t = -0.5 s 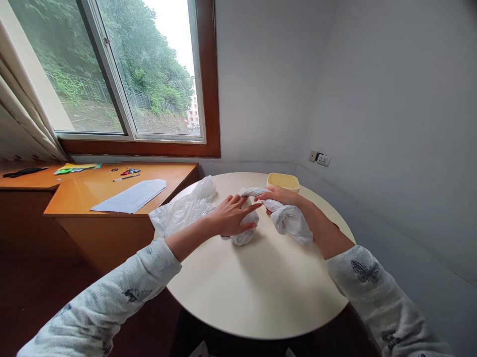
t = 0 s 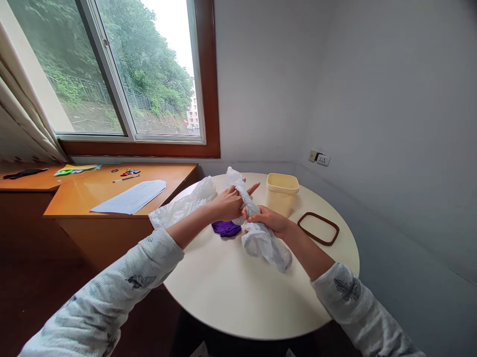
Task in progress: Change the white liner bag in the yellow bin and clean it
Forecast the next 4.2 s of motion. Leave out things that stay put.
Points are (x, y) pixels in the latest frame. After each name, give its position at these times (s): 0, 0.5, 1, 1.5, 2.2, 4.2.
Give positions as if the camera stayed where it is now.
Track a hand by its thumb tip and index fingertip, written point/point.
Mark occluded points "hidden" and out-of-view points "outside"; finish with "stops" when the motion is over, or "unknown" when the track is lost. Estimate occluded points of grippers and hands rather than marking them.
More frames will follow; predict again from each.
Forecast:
filled white trash bag: (253, 226) (246, 218) (262, 204) (256, 209) (235, 218) (251, 211)
left hand: (247, 212)/(258, 189) (254, 208)/(264, 187) (257, 231)/(265, 183) (253, 199)/(257, 177) (246, 206)/(249, 191) (241, 199)/(252, 181)
right hand: (248, 221)/(245, 218) (230, 235)/(228, 230) (222, 226)/(226, 198) (226, 228)/(222, 229) (251, 189)/(255, 191) (255, 191)/(250, 181)

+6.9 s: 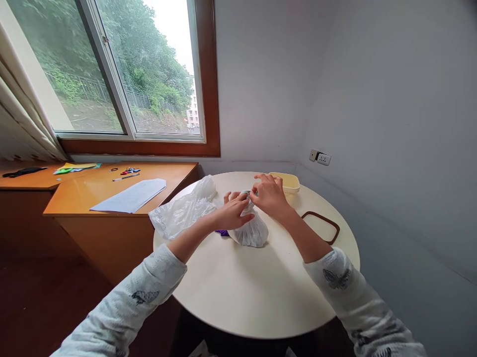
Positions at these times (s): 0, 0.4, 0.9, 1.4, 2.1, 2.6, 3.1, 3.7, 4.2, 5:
filled white trash bag: (250, 226) (253, 223) (256, 215) (247, 210) (244, 209) (245, 183) stops
small yellow bin: (287, 189) (287, 189) (287, 189) (287, 189) (287, 189) (287, 189) (287, 189) (287, 189) (285, 191) (267, 191)
purple cloth: (222, 233) (222, 233) (222, 233) (222, 233) (222, 233) (222, 233) (230, 225) (236, 224) (237, 224) (229, 216)
left hand: (254, 215)/(251, 214) (257, 215)/(257, 208) (243, 190)/(254, 184) (248, 193)/(245, 176) (238, 192)/(243, 195) (228, 213)/(233, 212) (230, 220)/(234, 215) (232, 228)/(236, 225) (229, 225)/(233, 217) (223, 212)/(226, 212)
right hand: (252, 191)/(253, 197) (257, 189)/(257, 196) (256, 197)/(257, 203) (250, 198)/(248, 196) (247, 198)/(247, 198) (251, 197)/(252, 190) (256, 222)/(252, 217) (275, 205)/(269, 196) (286, 199)/(291, 191) (268, 210)/(274, 210)

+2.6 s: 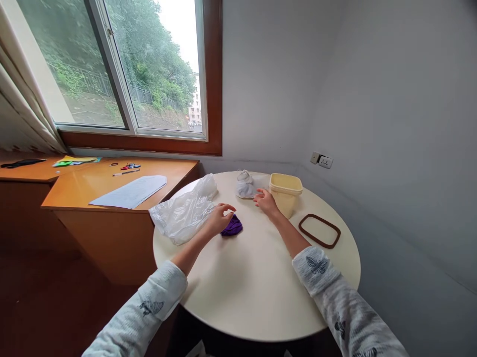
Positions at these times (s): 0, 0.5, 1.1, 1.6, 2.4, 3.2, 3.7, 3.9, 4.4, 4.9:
small yellow bin: (285, 194) (285, 194) (285, 194) (297, 193) (282, 193) (285, 192) (262, 201) (266, 207) (272, 212) (275, 217)
purple cloth: (232, 226) (239, 226) (243, 224) (244, 225) (239, 217) (286, 204) (261, 211) (267, 212) (250, 222) (250, 210)
left hand: (232, 213)/(236, 211) (233, 219)/(237, 215) (235, 228)/(239, 225) (231, 225)/(236, 217) (227, 212)/(229, 211) (255, 184)/(250, 174) (242, 188)/(248, 186) (244, 190)/(251, 191) (245, 193)/(254, 195) (245, 192)/(254, 196)
right hand: (255, 197)/(256, 190) (259, 222)/(255, 217) (280, 206)/(274, 197) (291, 200)/(296, 193) (273, 211)/(279, 211) (272, 212)/(278, 212) (259, 231)/(266, 224) (267, 226)/(266, 216) (248, 228)/(246, 232) (241, 229)/(235, 221)

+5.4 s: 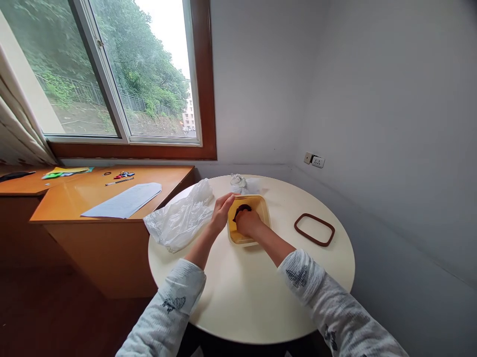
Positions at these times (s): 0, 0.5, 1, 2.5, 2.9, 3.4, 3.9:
small yellow bin: (250, 218) (251, 220) (252, 218) (258, 224) (257, 224) (256, 219) (255, 215)
purple cloth: (241, 210) (236, 226) (237, 230) (246, 230) (253, 238) (245, 241) (242, 230)
left hand: (235, 195)/(244, 197) (241, 198)/(250, 200) (239, 199)/(247, 200) (252, 202)/(257, 208) (254, 199)/(259, 206) unknown
right hand: (239, 227)/(237, 222) (236, 231)/(234, 228) (241, 238)/(240, 239) (246, 237)/(247, 243) (256, 245)/(256, 255) (252, 253)/(250, 254) (243, 239)/(244, 241)

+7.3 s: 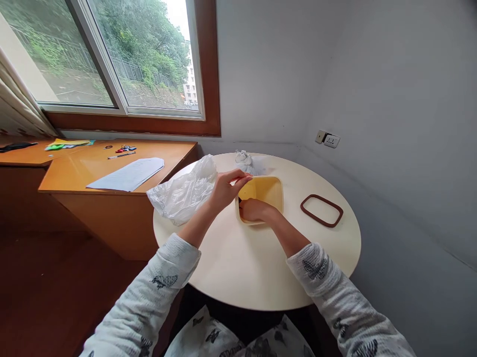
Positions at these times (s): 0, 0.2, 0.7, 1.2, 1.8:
small yellow bin: (260, 198) (260, 197) (259, 198) (259, 186) (260, 190)
purple cloth: (240, 202) (240, 203) (251, 214) (248, 198) (243, 196)
left hand: (251, 178)/(250, 182) (252, 178)/(249, 182) (252, 178)/(247, 182) (245, 178)/(244, 162) (249, 171)/(257, 167)
right hand: (243, 212)/(244, 217) (243, 211)/(244, 216) (257, 224)/(254, 227) (257, 209)/(252, 208) (243, 202)/(242, 210)

